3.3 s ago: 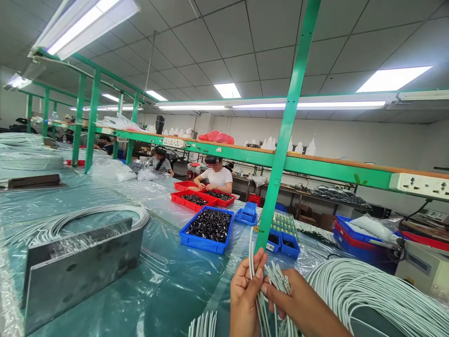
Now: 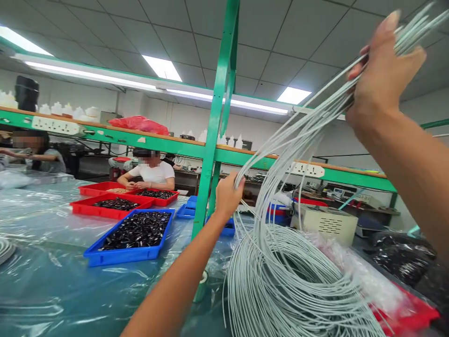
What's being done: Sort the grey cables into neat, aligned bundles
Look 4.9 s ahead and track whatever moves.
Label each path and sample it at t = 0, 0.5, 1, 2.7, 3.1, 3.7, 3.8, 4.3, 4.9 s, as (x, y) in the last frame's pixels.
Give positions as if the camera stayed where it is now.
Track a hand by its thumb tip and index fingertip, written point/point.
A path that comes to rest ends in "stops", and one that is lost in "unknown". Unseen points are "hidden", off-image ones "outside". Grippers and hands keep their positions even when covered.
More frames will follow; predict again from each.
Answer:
bundle of grey cables: (288, 154) (265, 164) (215, 175) (174, 156) (183, 218) (158, 291) (151, 283) (115, 265) (124, 261)
left hand: (249, 188)/(250, 187) (225, 161)/(232, 157) (236, 133)/(234, 131) unknown
right hand: (403, 10)/(381, 49) (333, 54)/(318, 79) (216, 21)/(214, 72) (325, 209)/(315, 205) (325, 242)/(314, 239) (218, 200)/(209, 182) (207, 175)/(189, 157) (98, 230)/(91, 194) (134, 209)/(140, 171)

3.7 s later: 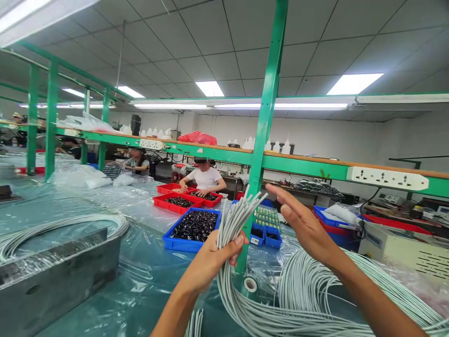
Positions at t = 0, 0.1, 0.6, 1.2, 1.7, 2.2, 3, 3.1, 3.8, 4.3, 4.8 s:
bundle of grey cables: (230, 281) (224, 271) (202, 249) (201, 247) stops
left hand: (244, 236)/(245, 245) (240, 241)/(242, 250) (222, 242)/(224, 252) (209, 233)/(219, 243) (211, 232)/(219, 238) (213, 233)/(221, 237) (214, 238)/(219, 240) (215, 238)/(220, 241) (216, 238)/(223, 229) (217, 237)/(224, 240) (215, 238)/(214, 245)
right hand: (281, 205)/(268, 186) (277, 179)/(255, 162) (202, 220)/(188, 192) (215, 205)/(214, 174) (216, 218)/(216, 234) (216, 219)/(216, 238) (220, 226)/(217, 227) (221, 226)/(217, 231) (214, 230)/(209, 240) (215, 222)/(212, 221) (217, 220)/(216, 235)

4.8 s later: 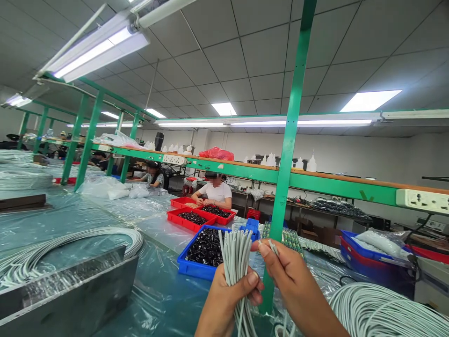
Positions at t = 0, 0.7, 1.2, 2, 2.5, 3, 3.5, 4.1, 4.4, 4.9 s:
bundle of grey cables: (240, 281) (245, 280) (246, 279) (251, 281) (252, 280) (253, 280) (255, 281) (259, 282) stops
left hand: (260, 271)/(255, 278) (255, 264)/(255, 272) (259, 265)/(258, 270) (257, 266)/(260, 267) (259, 265)/(261, 268) (255, 261)/(261, 265) (260, 265)/(264, 273) (262, 270)/(264, 283) (260, 271)/(265, 269) (264, 270)/(262, 268)
right hand: (261, 247)/(258, 266) (255, 249)/(253, 263) (267, 235)/(261, 238) (272, 235)/(266, 253) (265, 233)/(260, 228) (261, 235)/(258, 237) (260, 240)/(256, 242) (265, 244)/(258, 253) (279, 231)/(269, 248) (279, 233)/(266, 235)

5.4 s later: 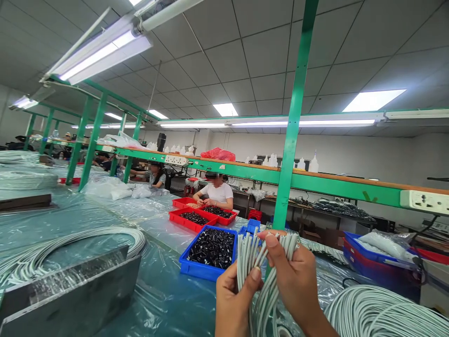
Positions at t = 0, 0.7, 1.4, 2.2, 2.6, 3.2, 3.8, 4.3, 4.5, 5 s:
bundle of grey cables: (262, 283) (263, 284) (264, 286) (267, 286) (267, 287) (263, 286) (264, 289) (262, 290) stops
left hand: (260, 268)/(260, 270) (262, 267)/(259, 274) (262, 267)/(261, 279) (265, 268)/(262, 268) (268, 269)/(267, 276) (267, 271)/(268, 276) (252, 262)/(249, 261) (250, 261)/(248, 256) (253, 262)/(252, 253) (255, 264)/(255, 257)
right hand: (269, 235)/(259, 238) (267, 236)/(259, 226) (258, 243)/(261, 241) (269, 238)/(270, 248) (275, 237)/(276, 246) (267, 235)/(264, 236) (263, 240)/(254, 235) (255, 246)/(251, 250) (251, 247)/(247, 251) (255, 243)/(254, 253)

